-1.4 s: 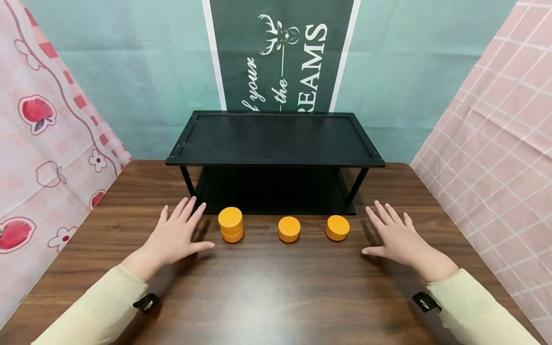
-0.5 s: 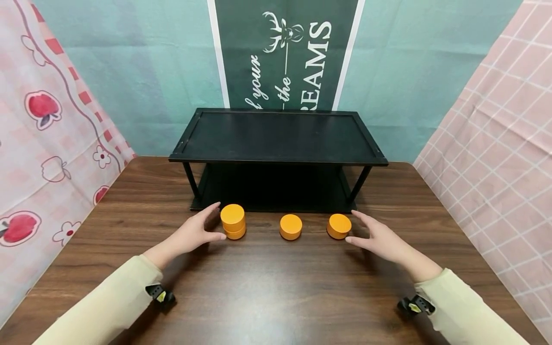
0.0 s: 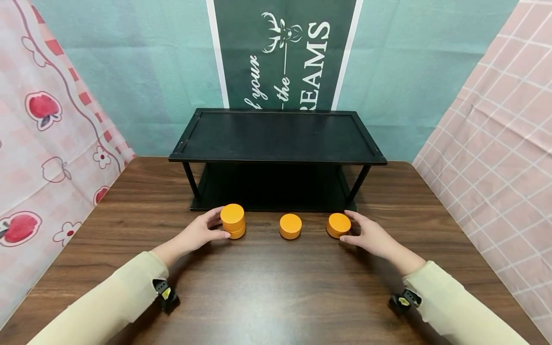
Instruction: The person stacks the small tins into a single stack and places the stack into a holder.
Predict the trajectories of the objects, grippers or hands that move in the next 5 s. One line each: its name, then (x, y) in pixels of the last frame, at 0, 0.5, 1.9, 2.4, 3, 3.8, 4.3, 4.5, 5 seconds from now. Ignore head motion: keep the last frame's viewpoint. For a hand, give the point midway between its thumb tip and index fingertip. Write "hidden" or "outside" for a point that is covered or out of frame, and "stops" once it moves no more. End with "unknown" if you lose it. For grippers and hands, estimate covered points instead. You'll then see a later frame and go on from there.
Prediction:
small round orange tin: (339, 225) (338, 225) (343, 220) (344, 215) (348, 206) (341, 204) (334, 204) (332, 203) (324, 202)
right hand: (350, 225) (348, 226) (351, 221) (353, 216) (356, 207) (349, 204) (341, 204) (339, 203) (332, 202)

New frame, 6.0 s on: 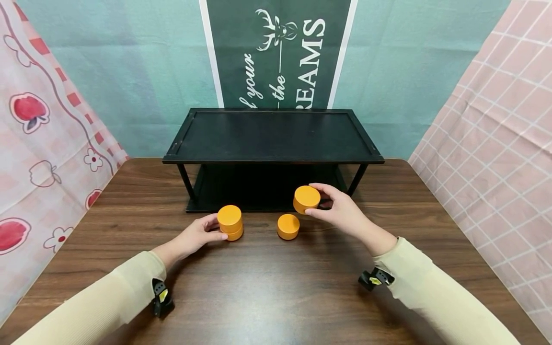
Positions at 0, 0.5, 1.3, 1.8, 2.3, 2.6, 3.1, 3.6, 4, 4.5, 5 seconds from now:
small round orange tin: (306, 199) (299, 199) (289, 200) (283, 200) (277, 201) (273, 200) (267, 201) (260, 202) (255, 203) (250, 203) (242, 205)
right hand: (314, 199) (307, 199) (295, 200) (289, 199) (283, 200) (279, 200) (272, 201) (265, 203) (260, 202) (255, 203) (247, 205)

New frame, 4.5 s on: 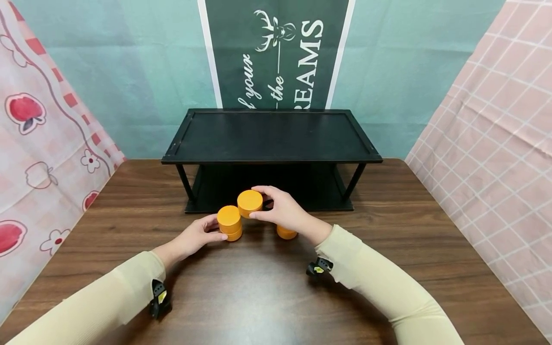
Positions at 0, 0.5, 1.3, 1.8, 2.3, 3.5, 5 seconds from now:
small round orange tin: (250, 203) (241, 205) (232, 207) stops
right hand: (254, 203) (246, 204) (237, 207) (232, 208) (236, 208) (244, 209) (295, 210)

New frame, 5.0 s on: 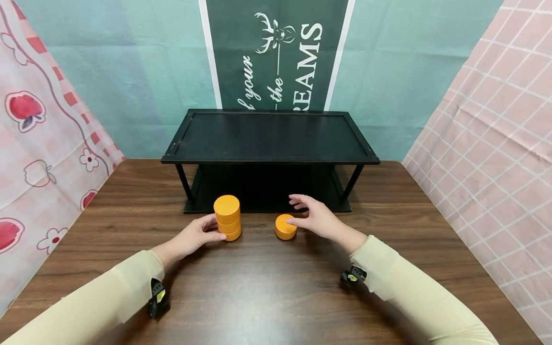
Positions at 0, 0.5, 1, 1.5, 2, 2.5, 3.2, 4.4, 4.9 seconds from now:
small round orange tin: (285, 227) (285, 227) (286, 227) (287, 223) (290, 212) (290, 201) (288, 190) (283, 191) (274, 192)
right hand: (293, 210) (292, 221) (291, 228) (292, 223) (293, 213) (294, 202) (294, 190) (287, 190) (278, 192)

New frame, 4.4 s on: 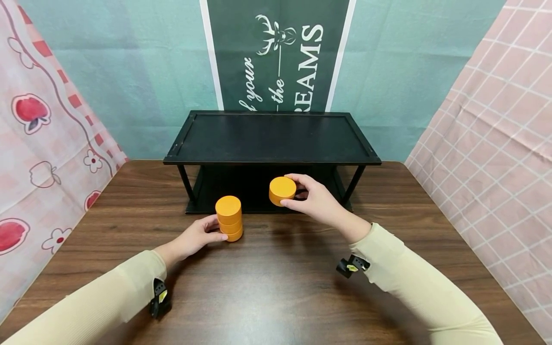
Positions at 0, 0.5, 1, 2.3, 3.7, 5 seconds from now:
small round orange tin: (282, 191) (274, 192) (266, 193) (248, 194) (232, 195) (227, 198)
right hand: (288, 191) (279, 192) (271, 193) (253, 193) (236, 194) (231, 197)

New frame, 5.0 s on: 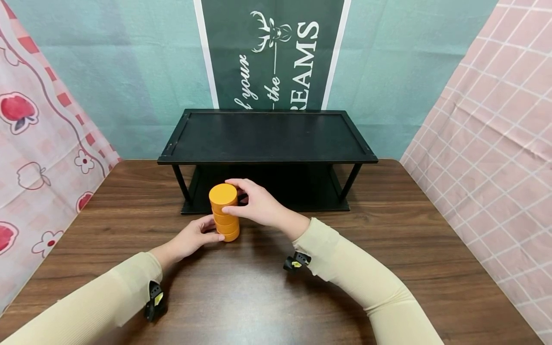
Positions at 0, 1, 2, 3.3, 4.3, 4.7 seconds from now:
stack of two orange tins: (228, 230) (227, 229) (229, 228) (243, 226) (261, 224) (268, 223)
small round orange tin: (225, 218) (225, 218) (227, 217) (243, 215) (263, 213) (269, 212)
small round orange tin: (223, 198) (223, 198) (225, 198) (241, 195) (262, 192) (270, 191)
left hand: (229, 228) (228, 228) (230, 228) (244, 226) (264, 223) (270, 222)
right hand: (228, 197) (236, 226) (234, 228) (248, 227) (267, 224) (273, 223)

